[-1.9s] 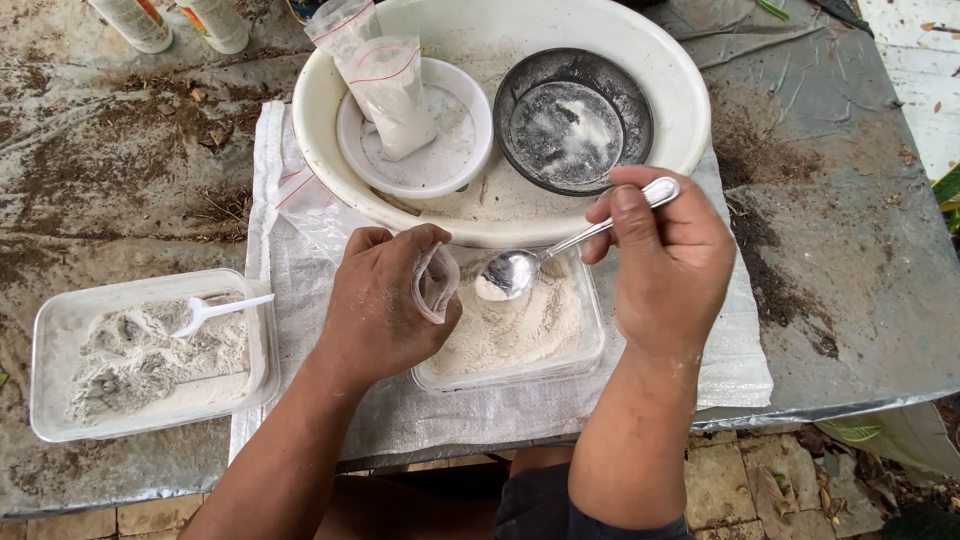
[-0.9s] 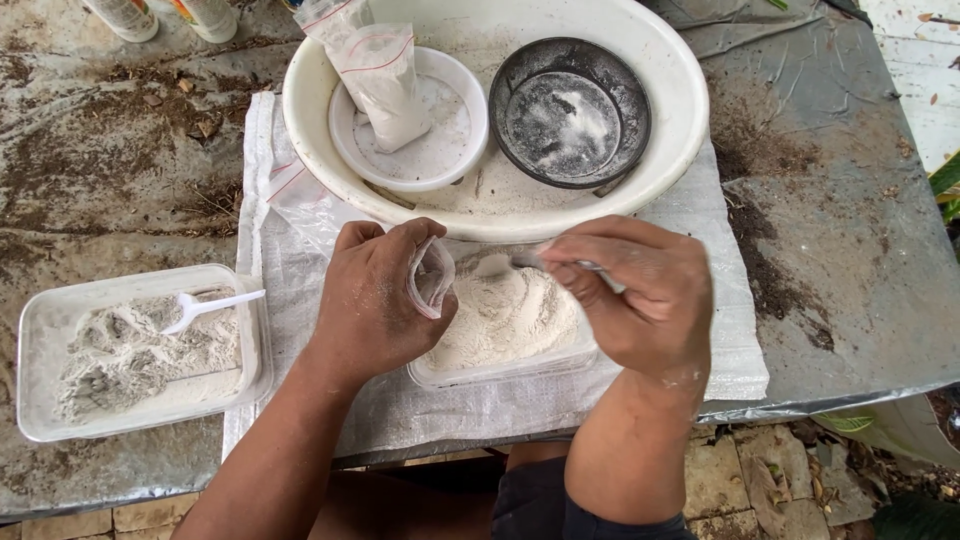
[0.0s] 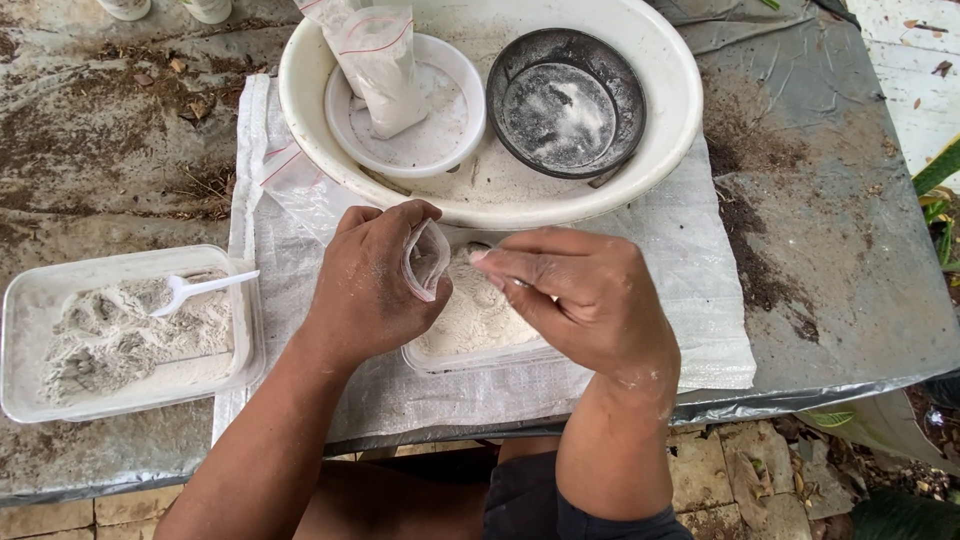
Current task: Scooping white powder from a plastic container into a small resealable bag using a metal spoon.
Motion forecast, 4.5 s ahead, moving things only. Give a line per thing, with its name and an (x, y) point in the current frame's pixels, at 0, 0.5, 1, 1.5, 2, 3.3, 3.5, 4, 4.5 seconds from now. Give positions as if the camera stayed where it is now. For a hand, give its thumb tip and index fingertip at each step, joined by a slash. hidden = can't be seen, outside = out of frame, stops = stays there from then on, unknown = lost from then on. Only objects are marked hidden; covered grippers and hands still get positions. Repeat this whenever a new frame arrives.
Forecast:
metal spoon: (495, 267) (512, 273) (509, 275) (523, 253) (552, 232) (523, 242) (518, 247) (555, 223) (559, 213)
small clear resealable bag: (426, 260) (426, 262) (425, 261) (426, 262) (427, 262) (426, 261) (427, 264) (424, 268) (403, 242)
left hand: (441, 278)/(433, 219) (441, 278)/(435, 219) (442, 276)/(434, 220) (441, 278)/(435, 220) (440, 279)/(437, 219) (442, 285)/(436, 218) (442, 286)/(436, 221) (442, 282)/(434, 218) (428, 262)/(420, 203)
right hand: (504, 272)/(485, 270) (524, 273)/(513, 267) (532, 266)/(517, 256) (534, 230)/(524, 222) (594, 181)/(579, 170) (539, 210)/(530, 206) (533, 208)/(523, 206) (623, 170)/(609, 159) (630, 213)/(625, 197)

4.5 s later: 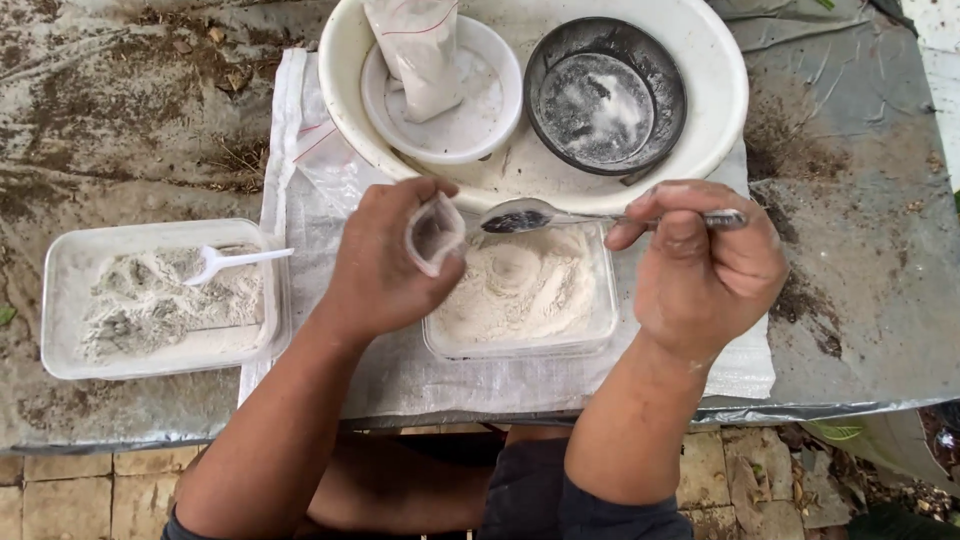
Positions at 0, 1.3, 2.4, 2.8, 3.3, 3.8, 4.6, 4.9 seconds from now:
metal spoon: (597, 219) (603, 225) (557, 242) (551, 243) (599, 223) (535, 239) (561, 248) (562, 244)
small clear resealable bag: (435, 234) (457, 258) (456, 254) (457, 255) (458, 257) (455, 257) (405, 224) (455, 253)
left hand: (458, 255)/(454, 196) (468, 277)/(474, 214) (469, 274)/(472, 213) (470, 273)/(472, 214) (470, 274)/(472, 214) (468, 274)/(470, 214) (443, 243)/(438, 181) (468, 270)/(472, 213)
right hand: (670, 225)/(666, 207) (665, 180)/(651, 174) (573, 214)/(565, 214) (568, 210)/(557, 212) (654, 181)/(639, 178) (578, 246)/(568, 237) (575, 225)/(569, 223) (574, 217)/(570, 218)

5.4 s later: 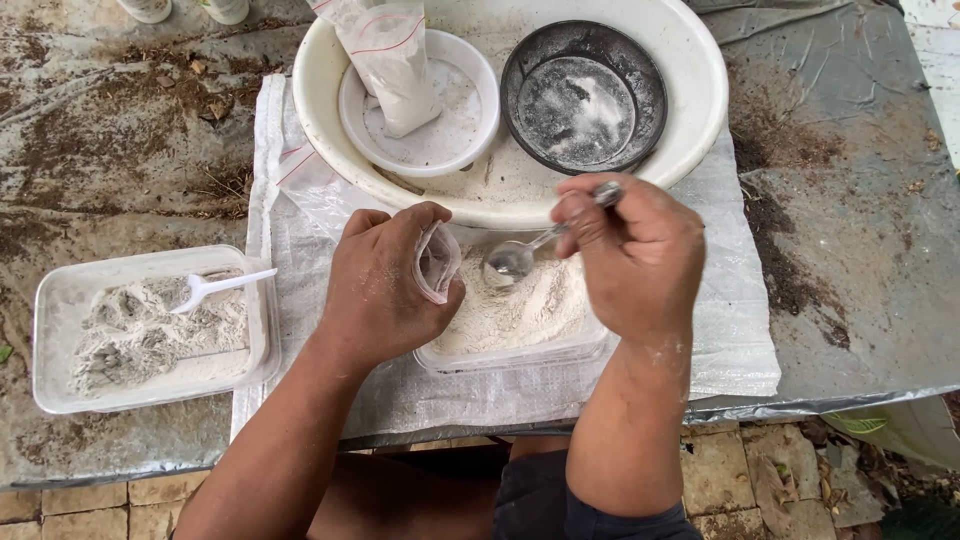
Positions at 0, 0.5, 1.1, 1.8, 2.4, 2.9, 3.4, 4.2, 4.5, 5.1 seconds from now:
metal spoon: (545, 237) (493, 252) (543, 238) (528, 249) (556, 221) (533, 260) (547, 231) (531, 264) (533, 253) (534, 249)
right hand: (568, 198)/(557, 196) (527, 240)/(517, 249) (555, 212)/(548, 213) (542, 207)/(533, 211) (609, 194)/(595, 191) (557, 224)/(553, 224) (566, 227)/(557, 225) (548, 237)/(542, 240) (545, 220)/(539, 223) (557, 213)/(549, 206)

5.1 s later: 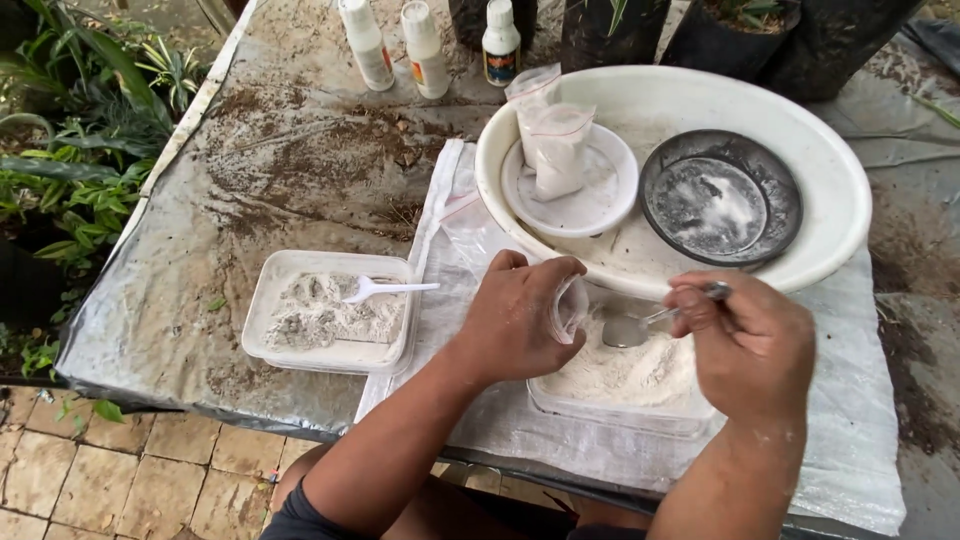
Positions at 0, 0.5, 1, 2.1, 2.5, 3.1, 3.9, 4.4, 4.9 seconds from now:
metal spoon: (660, 315) (660, 315) (660, 313) (657, 315) (696, 302) (648, 297) (655, 314) (686, 306) (706, 304)
right hand: (689, 288)/(681, 281) (673, 286)/(666, 289) (678, 284)/(667, 282) (685, 285)/(673, 272) (745, 269)/(738, 251) (684, 299)/(688, 286) (675, 287)/(667, 277) (738, 267)/(726, 253) (783, 268)/(779, 252)

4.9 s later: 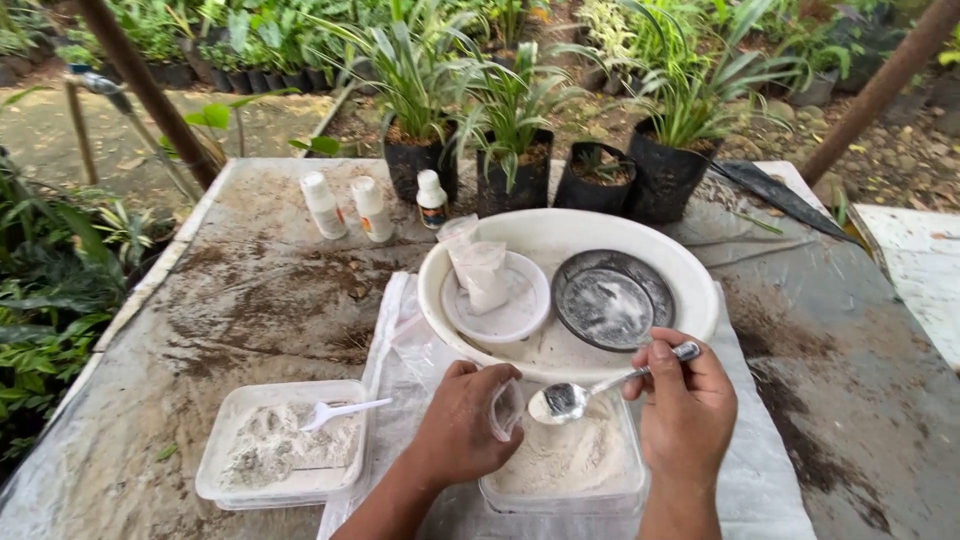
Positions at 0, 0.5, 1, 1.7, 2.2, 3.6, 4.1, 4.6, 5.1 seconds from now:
metal spoon: (610, 382) (584, 382) (609, 394) (574, 407) (579, 403) (611, 397) (548, 395) (584, 416) (592, 412)
small clear resealable bag: (506, 409) (502, 410) (503, 405) (500, 408) (488, 400) (496, 416) (504, 413) (483, 419) (463, 415)
left hand: (517, 429)/(518, 376) (517, 427)/(513, 374) (518, 427)/(512, 372) (516, 427)/(513, 374) (504, 410)/(506, 361) (506, 435)/(498, 377) (514, 433)/(503, 375) (507, 434)/(484, 369) (501, 409)/(483, 396)
right hand: (655, 346)/(650, 334) (623, 367)/(621, 347) (638, 375)/(628, 364) (584, 377)/(575, 373) (597, 373)/(588, 368) (658, 374)/(655, 360) (581, 380)/(579, 367) (612, 404)/(605, 401) (619, 398)/(613, 391)

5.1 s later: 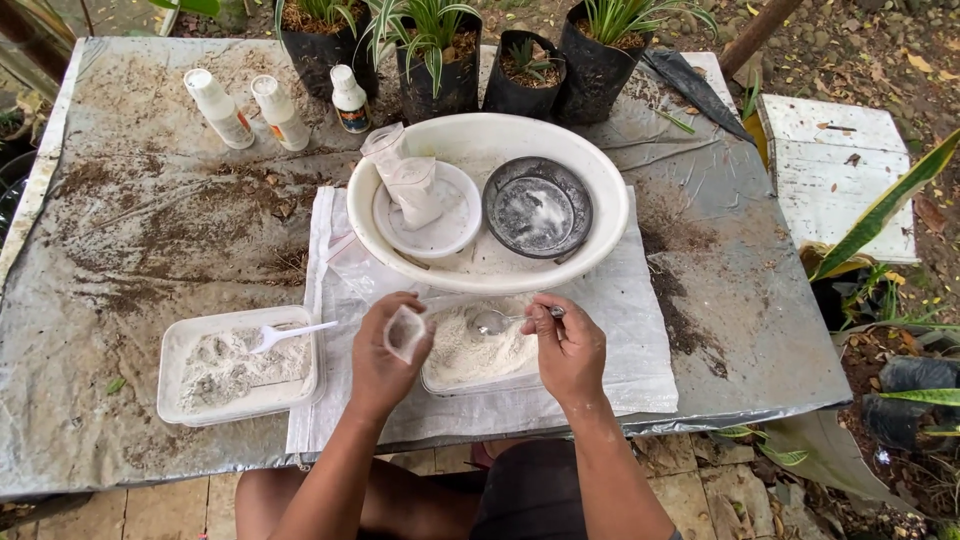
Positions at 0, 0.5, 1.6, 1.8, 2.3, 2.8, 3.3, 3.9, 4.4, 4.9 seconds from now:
small clear resealable bag: (403, 333) (421, 330) stops
left hand: (437, 326)/(420, 317) (443, 334)/(423, 313) (446, 336)/(425, 308) (447, 336)/(425, 307) (454, 347)/(414, 284) (429, 378)/(394, 320) (426, 374)/(384, 323) stops
right hand: (536, 310)/(531, 304) (570, 296)/(566, 287) (531, 304)/(527, 296) (555, 297)/(551, 286) (526, 306)/(521, 299) (576, 320)/(590, 299) (566, 346)/(585, 310) stops

